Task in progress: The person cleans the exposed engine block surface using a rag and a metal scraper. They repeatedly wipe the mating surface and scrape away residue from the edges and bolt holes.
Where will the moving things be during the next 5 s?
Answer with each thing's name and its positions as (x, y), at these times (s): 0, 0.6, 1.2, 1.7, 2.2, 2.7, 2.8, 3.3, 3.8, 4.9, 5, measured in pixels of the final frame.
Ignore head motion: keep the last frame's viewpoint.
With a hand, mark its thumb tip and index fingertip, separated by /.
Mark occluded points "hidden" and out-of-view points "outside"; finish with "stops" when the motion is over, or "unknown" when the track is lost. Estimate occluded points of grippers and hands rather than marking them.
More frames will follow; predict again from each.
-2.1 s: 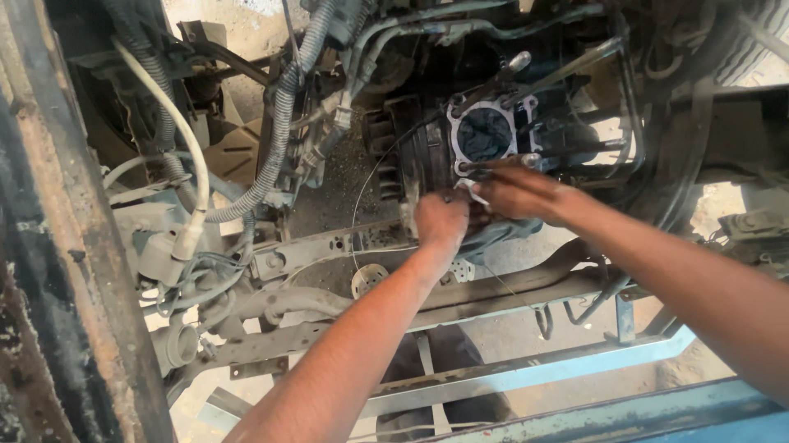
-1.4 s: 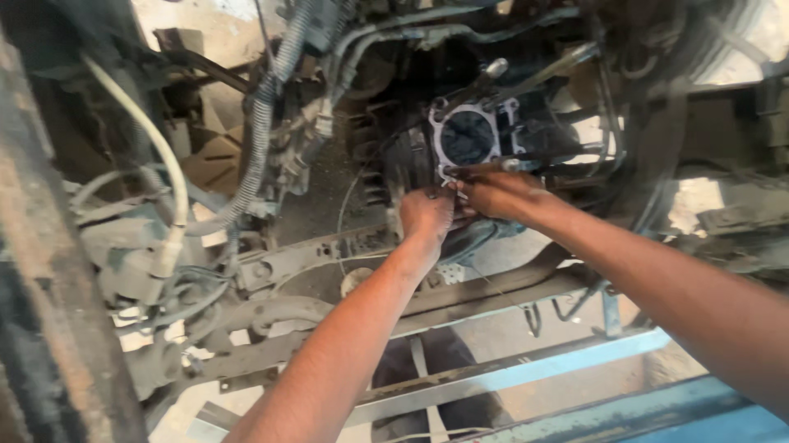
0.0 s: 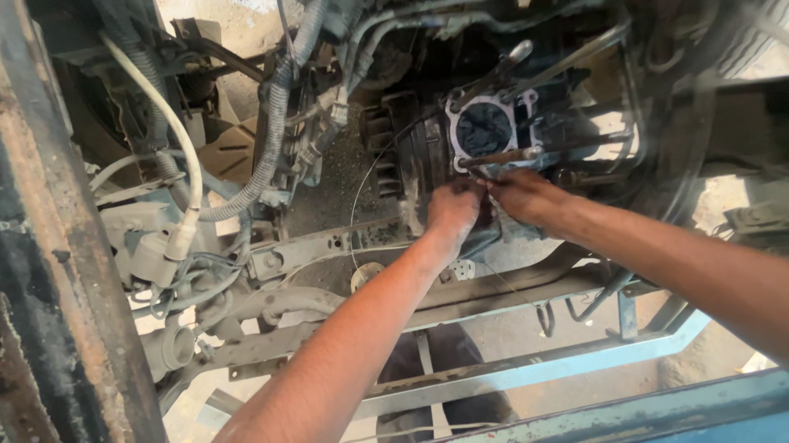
grey-green cloth rag: (499, 225) (501, 227) (501, 230) (508, 225) (508, 226) (511, 221) (512, 222) (503, 217) (472, 223) (477, 226) (479, 222)
flat metal scraper: (475, 183) (475, 183) (479, 176) (472, 185) (476, 184) (473, 182) (473, 180) (451, 181) (475, 148) (453, 139) (454, 137)
left hand: (482, 181)/(488, 189) (478, 183)/(476, 184) (486, 182)/(488, 185) (485, 206)/(480, 189) (475, 212)/(478, 182) (479, 215)/(482, 200) (480, 217)/(478, 189) (468, 198)/(451, 176) (454, 155)/(472, 145) (443, 146)/(456, 135) (443, 145)/(459, 133)
right hand: (487, 187)/(483, 195) (486, 188)/(475, 189) (497, 190)/(484, 176) (488, 184)/(478, 177) (480, 179)/(468, 182) (482, 178)/(476, 180) (483, 174)/(477, 174) (489, 181)/(475, 172) (498, 181)/(484, 176) (472, 153)/(468, 153) (472, 151)/(466, 150)

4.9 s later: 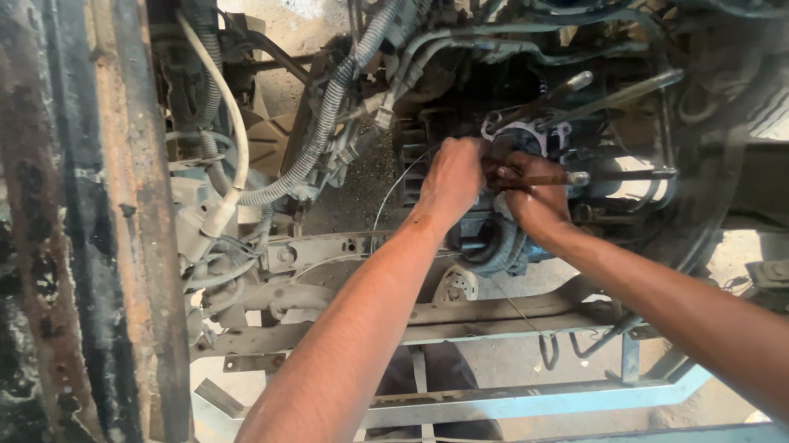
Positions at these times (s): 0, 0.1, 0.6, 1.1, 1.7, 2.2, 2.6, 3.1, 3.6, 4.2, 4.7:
flat metal scraper: (486, 155) (487, 153) (486, 159) (484, 153) (484, 152) (481, 153) (480, 158) (469, 188) (468, 196) (464, 195) (473, 145)
left hand: (476, 160)/(489, 152) (476, 159)/(492, 150) (478, 164)/(490, 155) (477, 159)/(484, 153) (480, 162)/(491, 152) (470, 162)/(482, 158) (479, 174)/(468, 159) (472, 192)/(469, 189) (473, 196)/(469, 202) (457, 202)/(448, 198) (456, 164)/(453, 142)
right hand: (502, 171)/(498, 171) (503, 169)/(497, 167) (502, 181)/(489, 165) (500, 189)/(492, 166) (505, 178)/(498, 168) (499, 174)/(492, 173) (495, 175)/(488, 174) (496, 171)/(491, 161) (493, 171)/(488, 161) (494, 180)/(488, 176) (499, 159)/(486, 169)

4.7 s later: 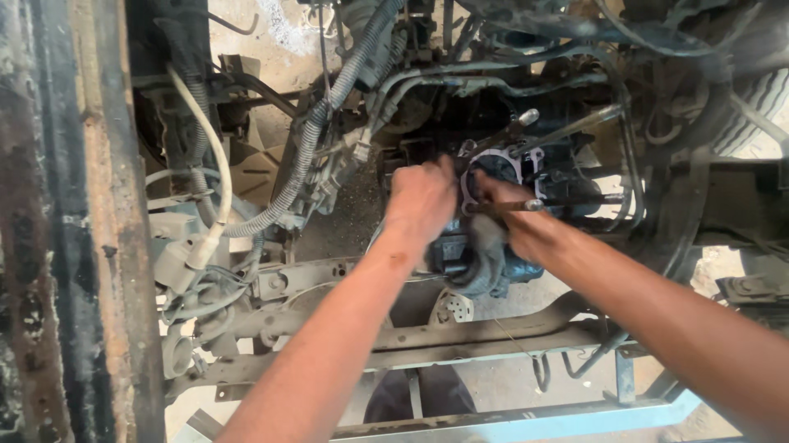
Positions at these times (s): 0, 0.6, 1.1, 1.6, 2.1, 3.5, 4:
flat metal scraper: (456, 170) (467, 189) (463, 186) (465, 185) (469, 186) (471, 188) (465, 195)
left hand: (441, 189)/(437, 167) (466, 199)/(466, 220) (466, 192)/(468, 215) (470, 189)/(469, 211) (470, 188)/(466, 206) (468, 196)/(465, 214) (467, 193)/(462, 205)
right hand: (482, 182)/(470, 192) (465, 190)/(465, 209) (464, 190)/(465, 204) (468, 196)/(470, 200) (470, 180)/(470, 193) (471, 179)/(467, 197) (472, 179)/(463, 191)

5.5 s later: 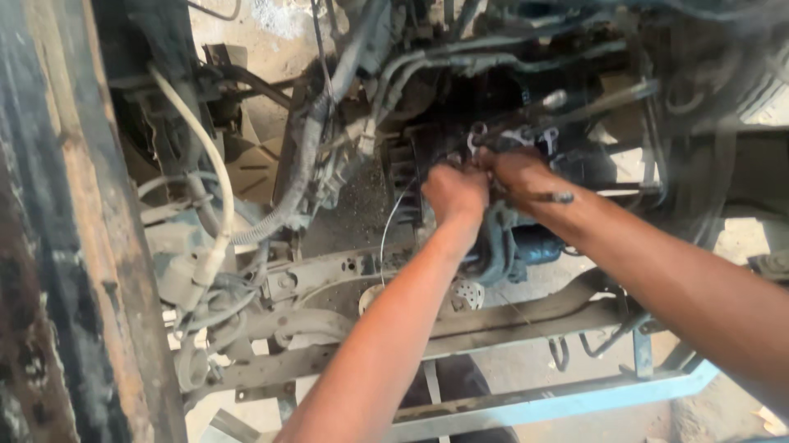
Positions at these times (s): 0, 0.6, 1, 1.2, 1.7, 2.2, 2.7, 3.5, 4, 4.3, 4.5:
grey-green cloth rag: (496, 241) (495, 241) (496, 243) (495, 244) (493, 243) (489, 246) (494, 242) (499, 240) (494, 246) (492, 246) (496, 304)
flat metal scraper: (472, 164) (448, 166) (455, 161) (459, 159) (458, 148) hidden hidden hidden hidden (436, 160) (427, 185)
left hand: (475, 165)/(469, 174) (443, 169)/(439, 186) (462, 172)/(456, 182) (472, 173)/(468, 181) (467, 161)/(463, 170) (467, 157)/(462, 161) (471, 168)/(461, 167) (450, 132)/(455, 136) (448, 147)/(451, 151) (430, 184)/(426, 182) (422, 205)/(420, 213)
right hand: (480, 154)/(479, 164) (469, 170)/(473, 178) (469, 162)/(471, 174) (471, 160)/(471, 172) (474, 152)/(470, 169) (474, 154)/(472, 177) (476, 150)/(474, 168) (482, 159)/(474, 173) (471, 164)/(468, 178) (486, 179)/(477, 192) (492, 256)/(477, 264)

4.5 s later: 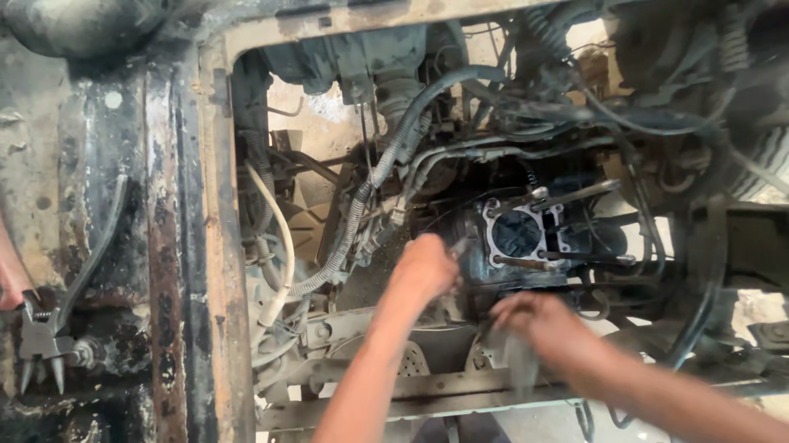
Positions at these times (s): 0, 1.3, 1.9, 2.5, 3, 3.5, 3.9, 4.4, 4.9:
grey-green cloth rag: (515, 353) (447, 266) (469, 223) (484, 208) (486, 205) (486, 201) (486, 195) stops
flat metal scraper: (459, 249) (460, 155) (550, 91) (569, 76) (577, 75) (534, 114) (516, 121) (536, 135) (539, 130)
left hand: (455, 264)/(452, 270) (483, 207)/(448, 168) (478, 200)/(472, 190) (473, 215)/(497, 210) (473, 230)/(492, 212) (479, 210)/(489, 204) (482, 210)/(494, 202) (484, 207)/(482, 196) (476, 209)/(482, 198)
right hand: (512, 311)/(500, 317) (477, 183)/(462, 192) (559, 123)/(578, 148) (572, 108)/(592, 139) (579, 105)/(596, 138) (543, 133)/(554, 142) (537, 143)/(547, 147) (551, 148)/(554, 160) (556, 142)/(557, 146)

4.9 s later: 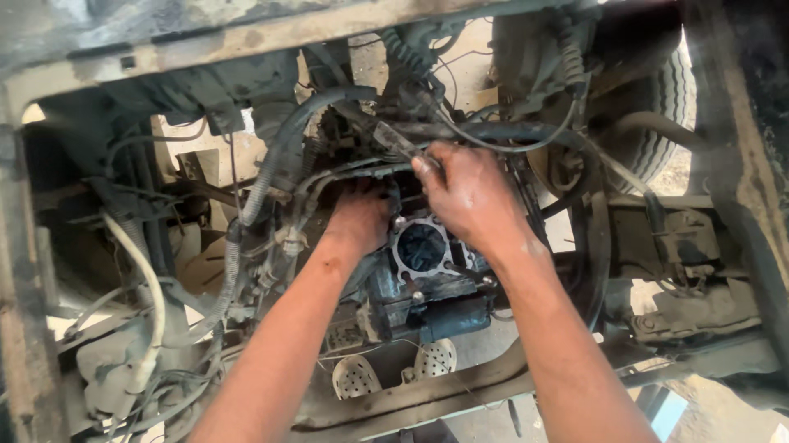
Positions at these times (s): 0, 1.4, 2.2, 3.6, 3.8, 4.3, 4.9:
grey-green cloth rag: (387, 203) (386, 204) (395, 199) (375, 221) (381, 230) (383, 222) (390, 233)
left hand: (384, 220)/(391, 206) (374, 237)/(393, 211) (382, 222)/(393, 206) (385, 226)/(380, 227) (381, 250)/(369, 209) (381, 246)/(387, 219) (390, 237)/(389, 217)

